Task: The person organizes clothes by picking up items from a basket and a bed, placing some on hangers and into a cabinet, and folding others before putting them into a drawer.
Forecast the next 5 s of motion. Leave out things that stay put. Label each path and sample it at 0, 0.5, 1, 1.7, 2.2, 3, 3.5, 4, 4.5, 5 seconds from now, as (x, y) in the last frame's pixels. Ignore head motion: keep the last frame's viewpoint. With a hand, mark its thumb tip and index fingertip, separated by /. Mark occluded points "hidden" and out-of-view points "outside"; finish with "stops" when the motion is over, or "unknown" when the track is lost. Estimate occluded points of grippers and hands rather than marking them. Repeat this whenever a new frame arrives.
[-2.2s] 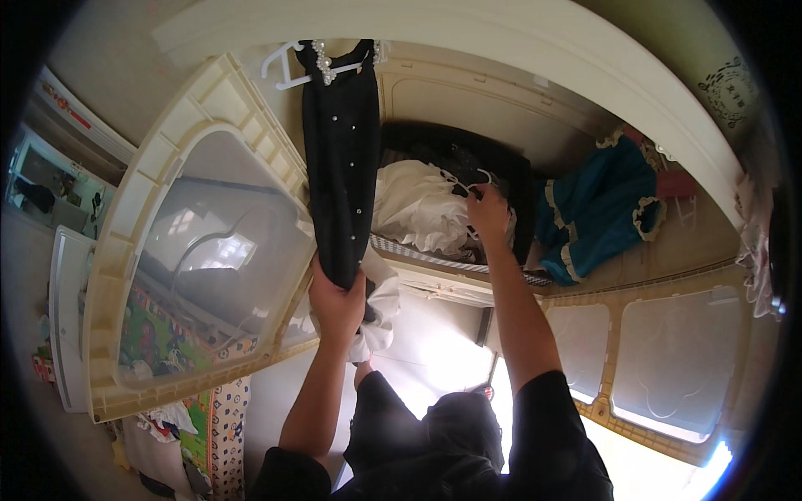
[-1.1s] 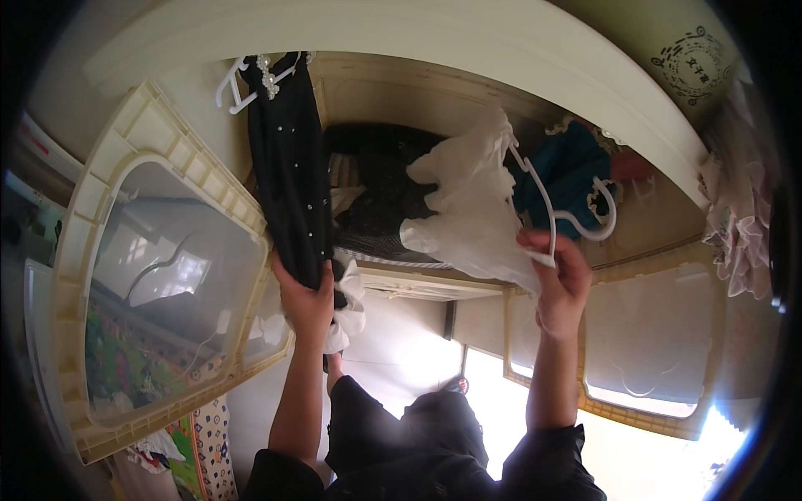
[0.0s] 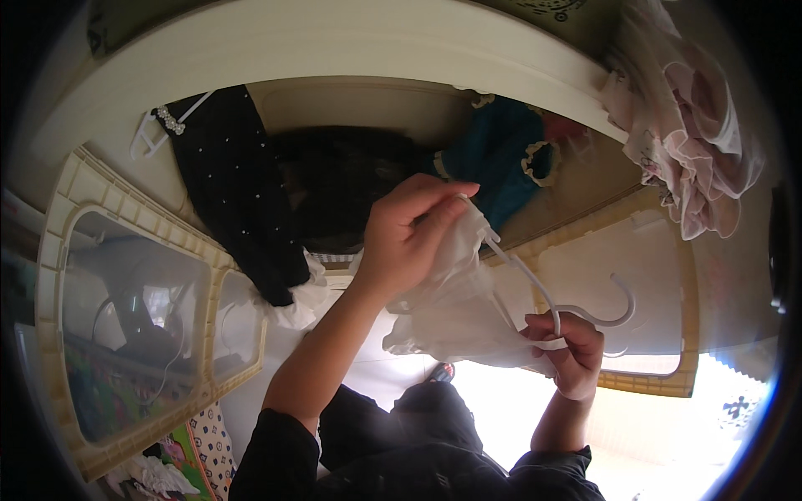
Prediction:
white ruffled top on hanger: (451, 298) (488, 303) (502, 212) (478, 160) (485, 151) stops
black sheer garment on hanger: (351, 188) (351, 188) (351, 188) (351, 188) (351, 188) (351, 188) (344, 199) (339, 194) (348, 198) (359, 250)
left hand: (459, 204)/(470, 192) (506, 231)/(514, 191) (464, 241)/(451, 205) (470, 241)/(460, 200) (451, 270)/(441, 229) (419, 281)/(406, 246) (332, 241)/(311, 217) (327, 246)/(309, 221) (384, 270)/(361, 224) (406, 288)/(421, 265)
right hand: (545, 351)/(532, 321) (550, 331)/(536, 301) (579, 208)/(563, 158) (574, 111)/(561, 103) (563, 102)/(569, 93) (513, 129)/(518, 105) (376, 184)/(382, 177) (367, 190)/(384, 183) (386, 231)/(397, 223) (395, 336)/(402, 317)

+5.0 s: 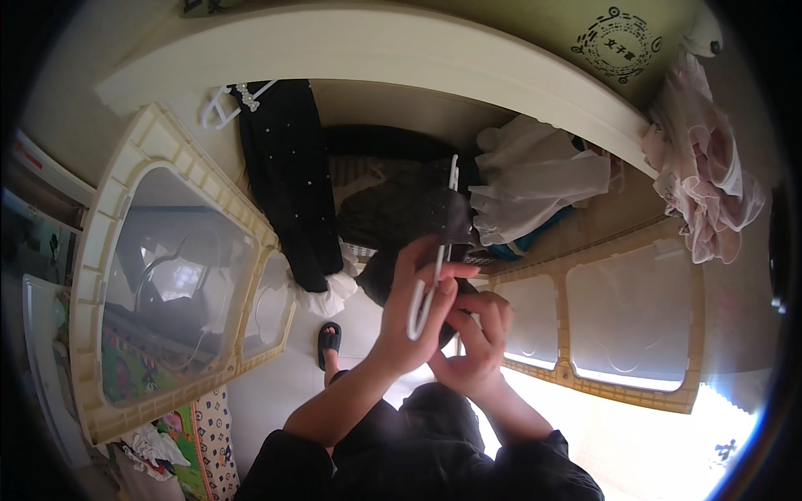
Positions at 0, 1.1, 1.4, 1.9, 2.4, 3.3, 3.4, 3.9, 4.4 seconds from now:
black sheer garment on hanger: (420, 244) (539, 178) (534, 172) (528, 178) stops
checkered dress on hanger: hidden (390, 215) (390, 215) (390, 215) (389, 218) (420, 232) (415, 243) (415, 266) (428, 276)
left hand: (456, 284)/(469, 266) (510, 260)/(501, 221) (510, 257)/(502, 220) (500, 263)/(490, 230) (468, 286)/(458, 257) (415, 305)/(427, 284) (410, 308)/(422, 291) (405, 311)/(409, 305) (405, 319)/(399, 316)
right hand: (433, 330)/(445, 311) (613, 140)/(604, 130) (599, 115)/(595, 109) (588, 142)/(601, 127) (429, 234)/(437, 224) (472, 267)/(463, 278) (463, 285)/(451, 295) (432, 331)/(429, 325) (463, 327)/(460, 312)

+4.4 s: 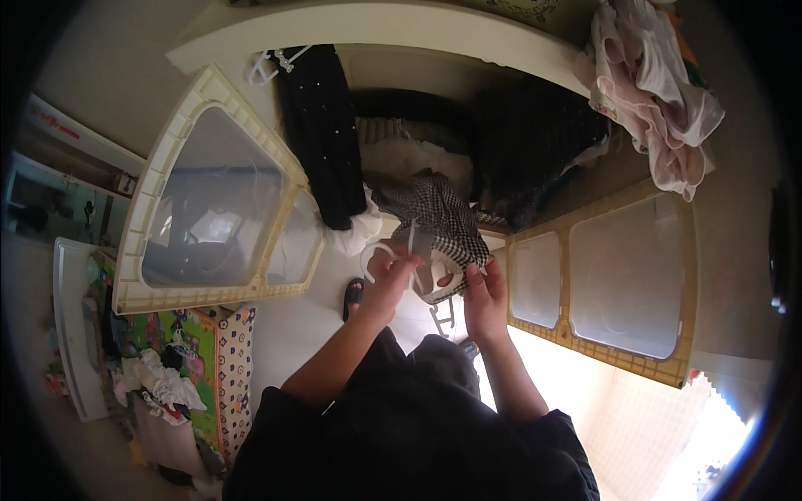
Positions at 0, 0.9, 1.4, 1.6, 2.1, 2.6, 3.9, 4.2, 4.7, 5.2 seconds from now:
checkered dress on hanger: (439, 219) (438, 230) (438, 231) (432, 238) (473, 246) (476, 275) (446, 210) (483, 197) (503, 209) (499, 219)
left hand: (414, 255)/(409, 252) (427, 277)/(405, 253) (353, 250)/(375, 233) (358, 247)/(386, 220) (401, 289)/(410, 275) (433, 303)/(431, 292) (396, 152)/(398, 140) (474, 107)/(478, 92) (549, 98)/(542, 72) (558, 117)/(557, 92)
right hand: (467, 268)/(467, 256) (485, 275)/(482, 265) (496, 286)/(495, 279) (488, 298)/(485, 289) (527, 311)/(531, 297) (519, 306)/(534, 270) (493, 269)/(481, 255) (513, 249)/(516, 225) (490, 241)/(498, 219) (484, 252)/(499, 224)

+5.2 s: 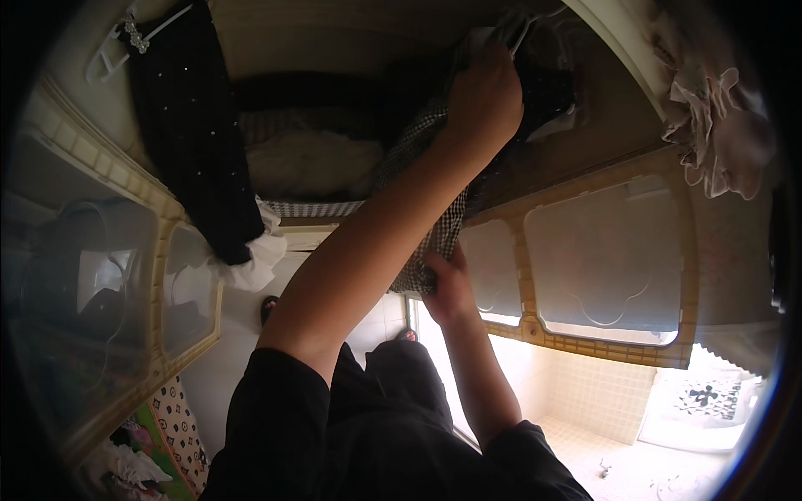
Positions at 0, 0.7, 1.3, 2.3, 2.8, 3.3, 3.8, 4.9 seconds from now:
checkered dress on hanger: (441, 219) (437, 190) (482, 101) (460, 123) (446, 134) (463, 117) (478, 109) (458, 113)
left hand: (504, 86)/(503, 57) (528, 105)/(493, 38) (483, 177)/(464, 137) (441, 144)/(439, 119) (393, 94)/(384, 88) (445, 211)/(436, 182) (443, 227)/(442, 199) (354, 243)/(346, 218)
right hand: (421, 258)/(431, 220) (437, 250)/(470, 222) (423, 113)/(417, 89) (461, 173)/(460, 166) (494, 196)/(495, 196) (407, 160)/(408, 145) (438, 138)/(433, 117) (359, 184)/(366, 148)

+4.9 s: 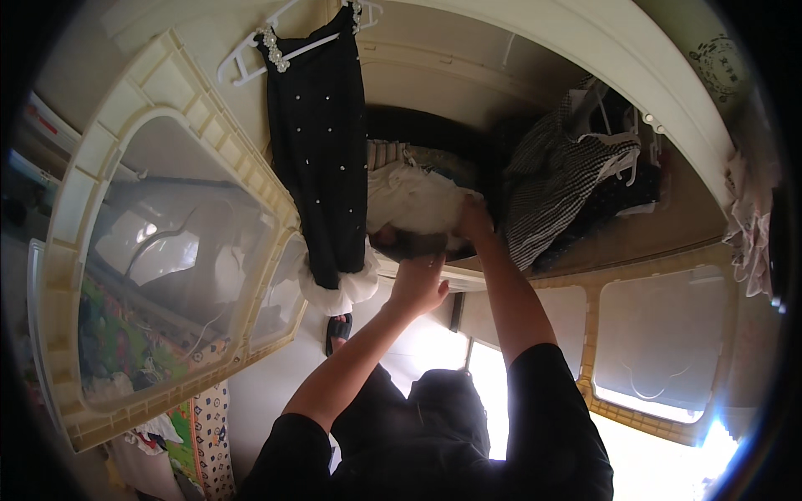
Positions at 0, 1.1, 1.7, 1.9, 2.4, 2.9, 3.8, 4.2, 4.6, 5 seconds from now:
small cream garment: (422, 204) (451, 238) (432, 237) (425, 260) (462, 270) (509, 281) (456, 292) (494, 307) (511, 302) (507, 318)
left hand: (444, 282)/(441, 258) (439, 235)/(436, 226) (389, 212)/(417, 215) (372, 216)/(406, 216) (365, 254)/(377, 240) (470, 287)/(465, 279) (426, 262)/(428, 282) (417, 279)/(427, 278) (368, 254)/(386, 252) (427, 294)/(435, 286)
right hand: (455, 226)/(466, 193) (430, 265)/(445, 228) (446, 271)/(479, 216) (467, 255)/(447, 227) (497, 263)/(499, 243) (478, 287)/(482, 248) (473, 287)/(498, 252) (509, 287)/(498, 277) (562, 278)/(545, 262) (518, 297)/(509, 290)

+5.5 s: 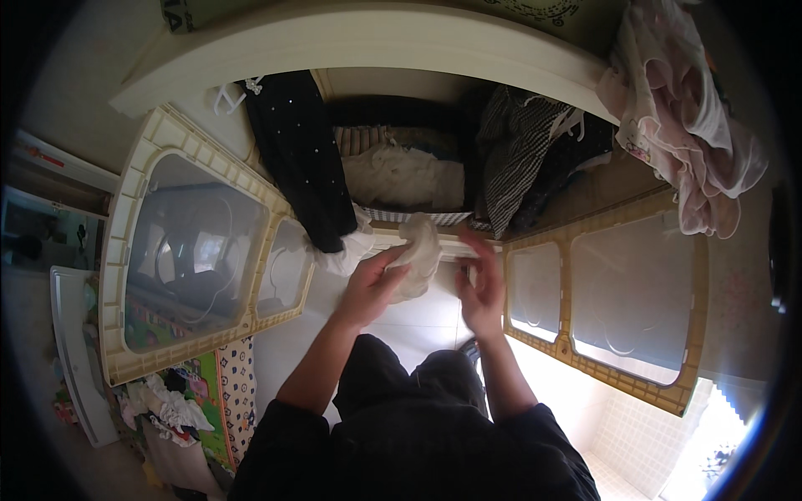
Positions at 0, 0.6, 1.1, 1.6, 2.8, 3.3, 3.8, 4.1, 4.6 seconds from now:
small cream garment: (417, 257) (427, 263) (428, 273) (409, 280) (437, 188) (433, 189) (434, 176) stops
left hand: (408, 267)/(414, 246) (393, 260)/(412, 236) (416, 278)/(425, 246) (407, 258)/(416, 238) (406, 248)/(404, 226) (397, 235)/(393, 207) (394, 243)/(394, 213) (395, 239)/(395, 209) (393, 236)/(394, 208)
right hand: (454, 279)/(464, 234) (438, 262)/(448, 242) (431, 288)/(441, 246) (412, 297)/(413, 274) (449, 190)/(442, 160) (432, 180)/(436, 163) (375, 181)/(366, 168) (380, 202)/(364, 180) (352, 208)/(338, 188)

